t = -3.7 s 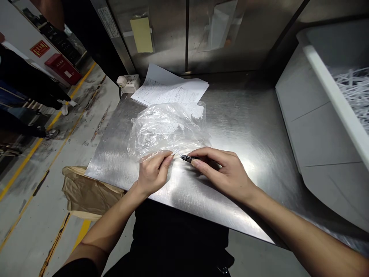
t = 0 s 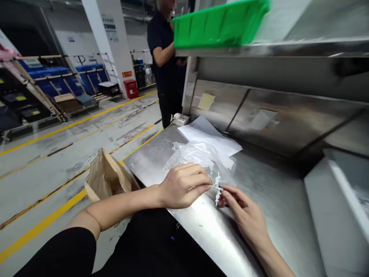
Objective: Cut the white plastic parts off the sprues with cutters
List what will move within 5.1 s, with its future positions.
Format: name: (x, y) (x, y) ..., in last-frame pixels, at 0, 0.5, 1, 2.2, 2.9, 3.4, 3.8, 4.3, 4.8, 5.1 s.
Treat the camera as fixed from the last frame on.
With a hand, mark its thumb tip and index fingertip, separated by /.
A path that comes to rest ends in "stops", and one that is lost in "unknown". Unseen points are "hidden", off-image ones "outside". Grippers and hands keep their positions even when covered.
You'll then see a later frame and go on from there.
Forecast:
small metal cutters: (221, 189) (220, 190) (218, 190) (216, 191) (214, 190) (218, 189) (214, 190) (213, 189) (218, 189) (215, 191)
white plastic sprue: (217, 189) (205, 195) (201, 188) (209, 196) (210, 196) (209, 195) (209, 199) (209, 197) (208, 192) (206, 186)
left hand: (214, 187)/(212, 187) (196, 196)/(198, 198) (198, 186)/(199, 187) (201, 192)/(202, 198) (203, 194)/(206, 198) (202, 191)/(206, 195) (202, 193)/(205, 196) (204, 194)/(205, 196) (202, 188)/(206, 191) (200, 182)/(200, 190)

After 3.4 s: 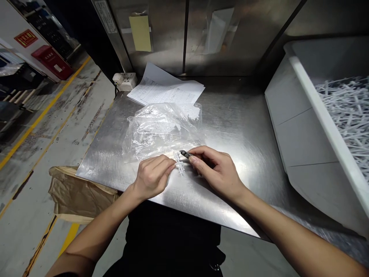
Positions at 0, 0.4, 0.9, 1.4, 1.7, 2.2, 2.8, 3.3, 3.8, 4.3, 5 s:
white plastic sprue: (180, 164) (181, 168) (182, 166) (178, 162) (174, 157) (175, 161) (175, 157) (173, 159) (173, 159) (176, 159) (182, 164)
left hand: (172, 164)/(177, 166) (173, 165)/(178, 167) (175, 166)/(177, 166) (171, 162)/(176, 162) (166, 157)/(169, 164) (167, 158)/(170, 165) (167, 157)/(171, 155) (166, 157)/(170, 156) (167, 157)/(171, 157) (168, 157)/(172, 158) (175, 166)/(178, 167)

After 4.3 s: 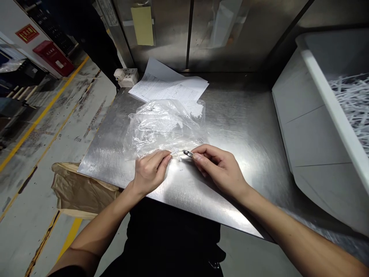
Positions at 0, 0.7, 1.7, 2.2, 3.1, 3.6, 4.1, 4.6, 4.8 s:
white plastic sprue: (178, 157) (184, 162) (184, 161) (185, 164) (185, 164) (177, 155) stops
left hand: (169, 155)/(173, 156) (177, 164)/(180, 165) (177, 164)/(179, 165) (177, 164)/(179, 166) (177, 165)/(180, 165) (169, 158)/(173, 164) (167, 156)/(171, 159) (168, 157)/(171, 163) (168, 157)/(171, 163)

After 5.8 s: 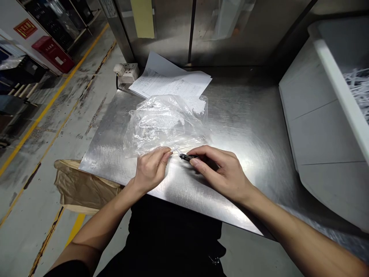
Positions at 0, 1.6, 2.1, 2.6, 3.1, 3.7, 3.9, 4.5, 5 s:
small metal cutters: (186, 158) hidden (179, 158) (186, 146) (183, 147) (212, 157) (197, 150) (191, 151) (191, 155)
white plastic sprue: (176, 155) (80, 192) hidden hidden hidden hidden hidden hidden hidden
white plastic sprue: hidden hidden hidden hidden hidden hidden (220, 178) (176, 159) (163, 156)
left hand: (169, 152)/(172, 155) (79, 201)/(84, 199) unknown

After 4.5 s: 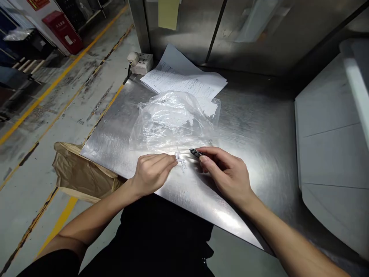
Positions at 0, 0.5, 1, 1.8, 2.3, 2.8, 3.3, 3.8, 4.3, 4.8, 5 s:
small metal cutters: (196, 153) (197, 157) (162, 203) (197, 150) (190, 143) (187, 146) (186, 147) (187, 148) (187, 149) (192, 144) (192, 144)
white plastic sprue: (180, 159) (168, 154) (162, 158) (178, 147) (182, 154) (184, 154) (184, 158) (182, 157) (183, 158) (187, 153) (186, 152)
left hand: (176, 162)/(176, 164) (165, 153)/(168, 148) (158, 154)/(164, 151) (174, 146)/(178, 143) (176, 155)/(179, 155) (177, 155)/(176, 159) (179, 157)/(173, 163) (173, 156)/(176, 161) (176, 157)/(178, 161) (177, 153)/(181, 152) (176, 154)/(180, 154)
right hand: (200, 155)/(194, 151) (201, 159)/(195, 156) (166, 204)/(162, 200) (198, 150)/(194, 147) (192, 145)/(189, 141) (191, 148)/(187, 146) (189, 151)/(186, 144) (190, 151)/(186, 148) (191, 153)/(186, 150) (194, 145)/(190, 149) (194, 145)/(190, 149)

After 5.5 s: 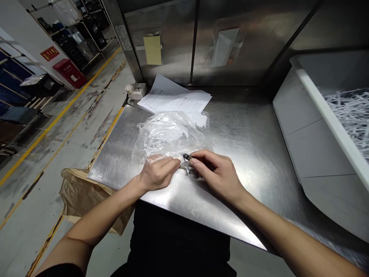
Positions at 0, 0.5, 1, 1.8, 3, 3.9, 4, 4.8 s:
white plastic sprue: (186, 165) (187, 166) (183, 163) (179, 158) (177, 159) (180, 160) (182, 162) (185, 166)
left hand: (177, 164)/(180, 166) (179, 165)/(180, 166) (175, 161)/(177, 164) (172, 157)/(175, 161) (172, 157)/(175, 160) (174, 158)/(176, 161) (175, 160)/(176, 162) (178, 168)/(180, 171)

